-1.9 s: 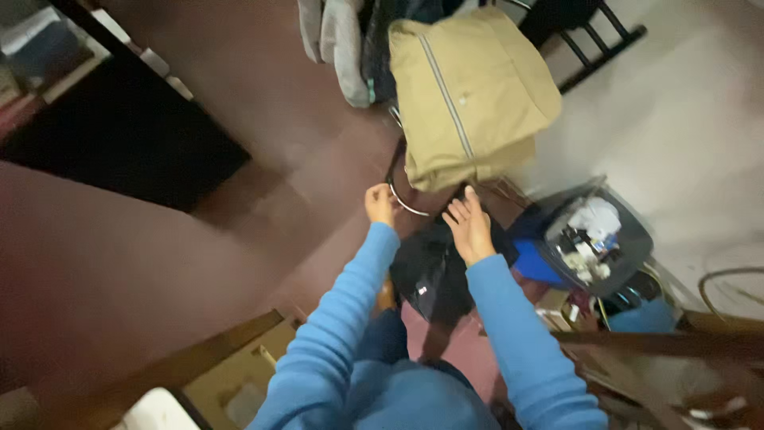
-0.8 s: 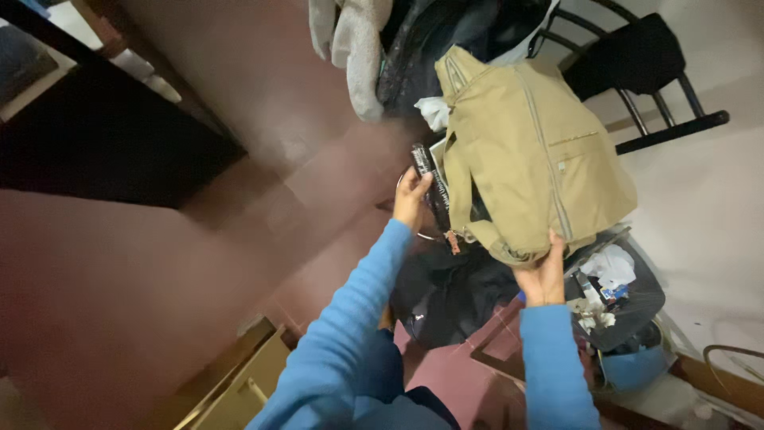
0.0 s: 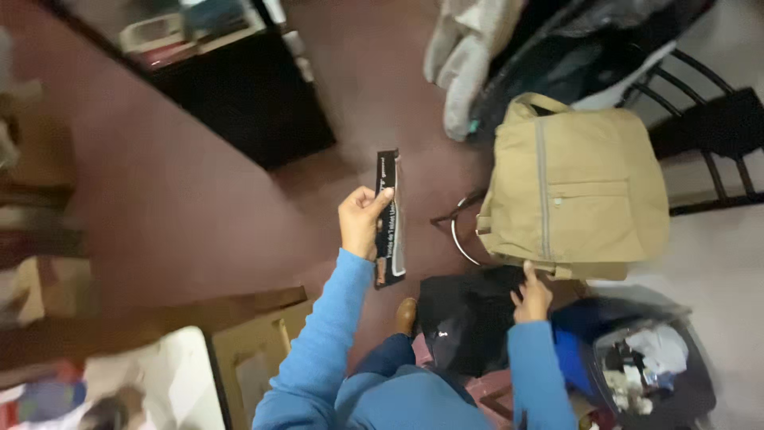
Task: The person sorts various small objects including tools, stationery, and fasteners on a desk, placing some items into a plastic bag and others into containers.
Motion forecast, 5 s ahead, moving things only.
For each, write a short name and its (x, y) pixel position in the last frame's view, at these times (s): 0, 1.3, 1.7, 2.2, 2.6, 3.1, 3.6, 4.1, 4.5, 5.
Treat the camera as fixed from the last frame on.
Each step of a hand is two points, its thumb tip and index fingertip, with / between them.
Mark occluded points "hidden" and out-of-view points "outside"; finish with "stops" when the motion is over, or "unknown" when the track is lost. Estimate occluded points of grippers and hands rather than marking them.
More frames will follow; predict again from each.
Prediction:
clear and black plastic zip pouch: (388, 219) outside outside outside outside outside outside outside outside outside
left hand: (393, 192)/(384, 202) outside outside outside outside outside outside outside outside outside
right hand: (519, 260)/(525, 268) outside outside outside outside outside outside outside outside outside

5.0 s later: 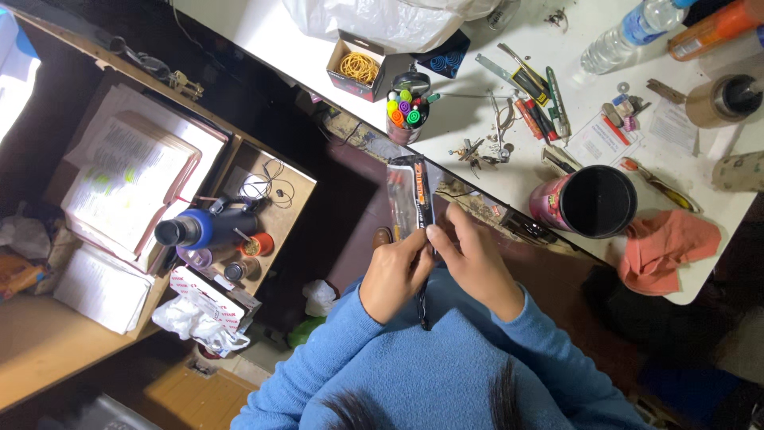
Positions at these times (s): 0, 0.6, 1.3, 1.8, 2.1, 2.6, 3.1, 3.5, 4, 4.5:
clear and black plastic zip pouch: (414, 225) (443, 220) (436, 208) (438, 206) (443, 206) (456, 203) (451, 200) (426, 200) (427, 210) (433, 217)
left hand: (429, 245)/(424, 260) (448, 242)/(435, 256) (449, 235)/(437, 239) (441, 223)/(419, 243) (448, 220)/(425, 241) (430, 192)/(418, 215) (394, 193)/(382, 210) (364, 187)/(370, 196) (386, 192)/(409, 173) (390, 211)/(408, 189)
right hand: (436, 223)/(448, 238) (454, 242)/(427, 219) (436, 201)/(445, 230) (444, 202)/(445, 227) (445, 206)/(447, 237) (486, 195)/(477, 229) (508, 213)/(527, 228) (489, 227)/(507, 219) (461, 204)/(474, 196) (468, 163)/(458, 157)

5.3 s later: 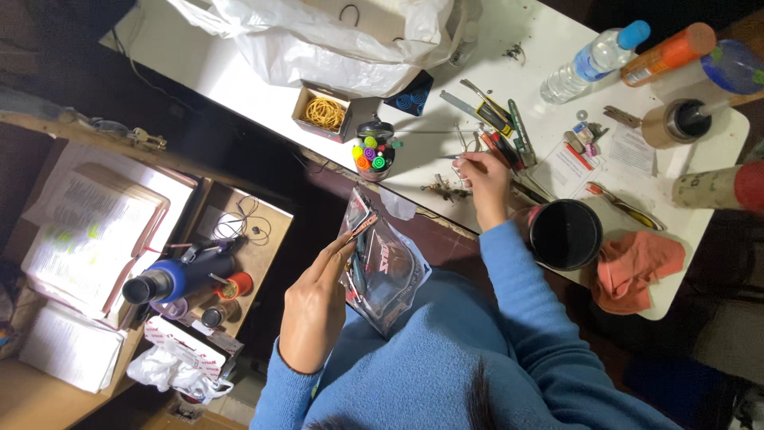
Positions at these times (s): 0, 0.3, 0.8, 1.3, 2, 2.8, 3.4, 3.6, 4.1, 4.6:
clear and black plastic zip pouch: (382, 263) (370, 262) (362, 248) (354, 237) (370, 237) (370, 242) (356, 238) (354, 238) (359, 237) (367, 238)
small metal nail: (454, 156) (454, 154) (437, 183) hidden hidden hidden hidden hidden hidden hidden
short thin metal rod: (462, 140) (462, 140) (462, 140) (462, 140) (462, 140) (461, 136) (474, 116) (459, 139) (428, 184) (411, 210)
left hand: (328, 283)/(354, 245) (317, 291)/(342, 244) (323, 273)/(343, 231) (330, 265)/(346, 222) (341, 269)/(358, 226) (336, 271)/(343, 227) (322, 274)/(326, 224) (322, 270)/(324, 225) (329, 269)/(330, 223) (332, 267)/(336, 224)
right hand: (459, 162)/(460, 158) (454, 160)/(454, 153) (438, 183)/(444, 176) (366, 249)/(365, 250) (392, 257)/(390, 240) (462, 150)/(471, 148) (474, 121)/(475, 126) (459, 128)/(458, 132) (427, 176)/(431, 171) (410, 211)/(415, 202)

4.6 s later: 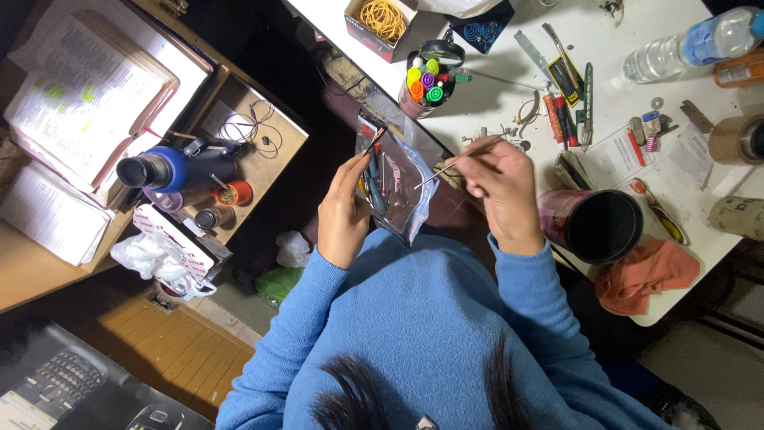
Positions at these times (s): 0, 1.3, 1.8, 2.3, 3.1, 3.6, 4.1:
clear and black plastic zip pouch: (396, 179) (386, 181) (388, 181) (388, 182) (389, 188) (385, 193) (394, 195)
short thin metal rod: (460, 160) (609, 126) (614, 127) (528, 165) (433, 179) hidden hidden
left hand: (352, 200)/(369, 155) (345, 197)/(360, 153) (346, 199)/(362, 152) (345, 202)/(361, 153) (354, 211)/(367, 166) (349, 222)/(361, 173) (354, 224)/(371, 175)
right hand: (456, 161)/(462, 153) (609, 128)/(598, 127) (601, 128)/(591, 129) (503, 162)/(517, 165) (439, 175)/(450, 175) unknown

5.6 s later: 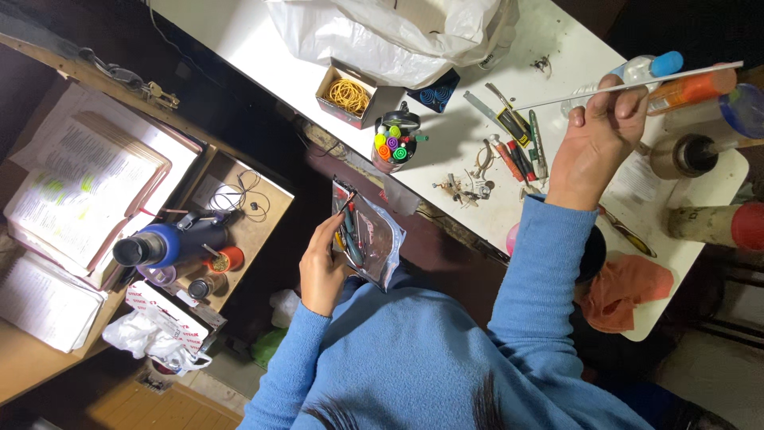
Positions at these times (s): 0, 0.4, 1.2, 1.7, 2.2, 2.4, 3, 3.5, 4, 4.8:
long thin metal rod: (627, 86) (605, 88) hidden hidden hidden hidden hidden hidden hidden hidden
flat yellow and black blade packet: (514, 127) (514, 127) (514, 127) (514, 127) (514, 127) (507, 119) (516, 118) (552, 131) (426, 0) hidden
left hand: (334, 264)/(343, 216) (332, 265)/(342, 217) (333, 258)/(341, 215) (336, 250)/(346, 208) (344, 249)/(360, 208) (344, 253)/(360, 212) (337, 249)/(351, 209) (329, 247)/(336, 203) (321, 263)/(328, 215) (321, 258)/(327, 215)
right hand: (583, 111)/(621, 118) (573, 100)/(603, 116) unknown

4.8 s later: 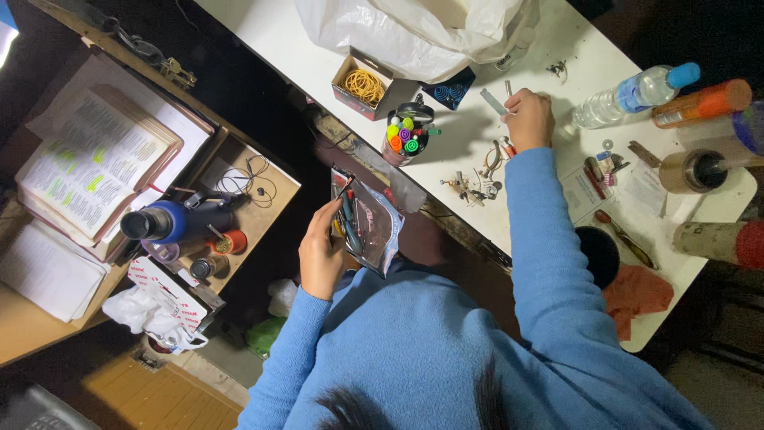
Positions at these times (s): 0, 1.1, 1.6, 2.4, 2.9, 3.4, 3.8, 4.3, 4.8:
clear and black plastic zip pouch: (366, 221) (369, 221) (366, 219) (374, 220) (376, 223) (383, 226) (380, 224) (384, 226) (388, 233)
flat grey metal blade: (494, 103) (566, 90) (602, 108) hidden hidden hidden hidden hidden hidden
green utility knife: (561, 131) (561, 131) (561, 131) (561, 131) (561, 131) (554, 137) (561, 142) (544, 115) (557, 132)
left hand: (332, 242)/(342, 199) (333, 241)/(343, 197) (334, 241)/(341, 198) (341, 239)/(349, 199) (342, 241)/(355, 199) (346, 241)/(363, 201) (344, 240)/(360, 200) (351, 237)/(366, 199) (354, 242)/(371, 204)
right hand: (505, 120)/(507, 111) (574, 88)/(564, 108) (581, 81)/(641, 89) outside (524, 90)/(548, 87) (545, 155)/(558, 156) (556, 151)/(565, 153) (547, 143)/(551, 140) (548, 167)/(579, 156)

